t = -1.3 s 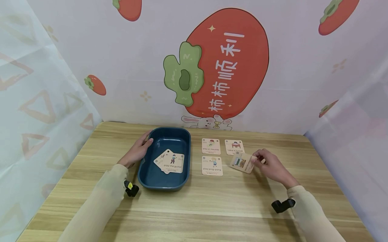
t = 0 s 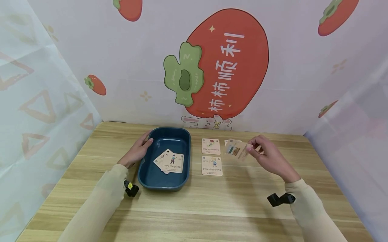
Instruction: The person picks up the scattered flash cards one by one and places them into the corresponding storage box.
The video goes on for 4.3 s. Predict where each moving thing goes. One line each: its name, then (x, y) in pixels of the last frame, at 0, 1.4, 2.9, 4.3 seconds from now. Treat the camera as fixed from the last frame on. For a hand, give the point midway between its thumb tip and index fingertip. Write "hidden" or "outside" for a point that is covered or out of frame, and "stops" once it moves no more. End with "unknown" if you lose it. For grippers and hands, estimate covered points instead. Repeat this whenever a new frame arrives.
flash card with blue and brown picture: (236, 150) (196, 142) (178, 150) (174, 157)
right hand: (248, 149) (207, 141) (187, 148) (182, 156)

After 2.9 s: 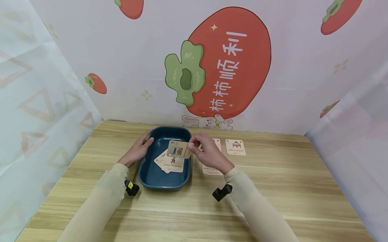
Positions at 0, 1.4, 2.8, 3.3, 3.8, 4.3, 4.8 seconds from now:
flash card with blue and brown picture: (179, 149) (175, 157) (169, 165) stops
right hand: (188, 148) (182, 155) (187, 156) (196, 157) (206, 160) (212, 163) (214, 167)

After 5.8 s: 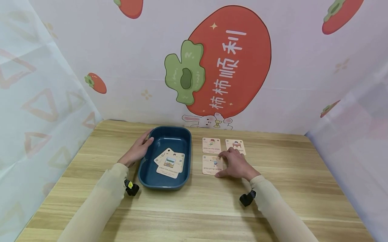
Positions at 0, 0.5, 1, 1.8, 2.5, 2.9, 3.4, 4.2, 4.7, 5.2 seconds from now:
play ping-pong flash card: (212, 165) (212, 165) (213, 165) (217, 163) (216, 163) (217, 158) (217, 148) (207, 144) (193, 146) (184, 149)
right hand: (217, 168) (218, 167) (220, 166) (224, 163) (224, 160) (225, 156) (226, 149) (217, 146) (202, 146) (193, 148)

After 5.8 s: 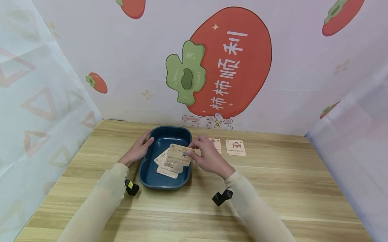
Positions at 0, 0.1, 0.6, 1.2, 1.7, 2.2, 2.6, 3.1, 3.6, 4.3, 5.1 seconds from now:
play ping-pong flash card: (179, 155) (179, 156) (177, 161) (176, 165) (169, 172) stops
right hand: (187, 153) (186, 154) (184, 160) (183, 162) (184, 161) (188, 159) (195, 158) (208, 158) (220, 158) (232, 155) (240, 152)

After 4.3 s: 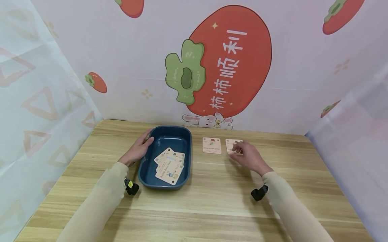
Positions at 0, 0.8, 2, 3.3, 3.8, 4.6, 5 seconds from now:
take a break flash card: (234, 146) (234, 146) (235, 146) (236, 147) (238, 148) (239, 153) (238, 155)
right hand: (232, 155) (240, 151) (238, 148) (240, 148) (242, 150) (247, 154) (246, 155)

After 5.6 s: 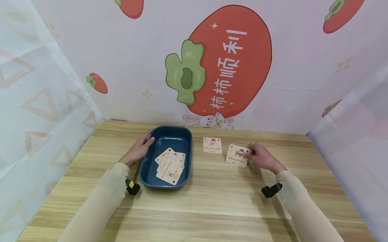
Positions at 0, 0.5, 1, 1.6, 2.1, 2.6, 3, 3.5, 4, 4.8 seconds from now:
take a break flash card: (238, 155) (235, 153) (231, 149) (224, 145) (212, 145) (197, 148) (188, 151) (181, 151) (179, 155) (178, 159)
right hand: (245, 156) (243, 154) (238, 151) (231, 147) (219, 148) (204, 149) (195, 150) (189, 151) (185, 155) (184, 159)

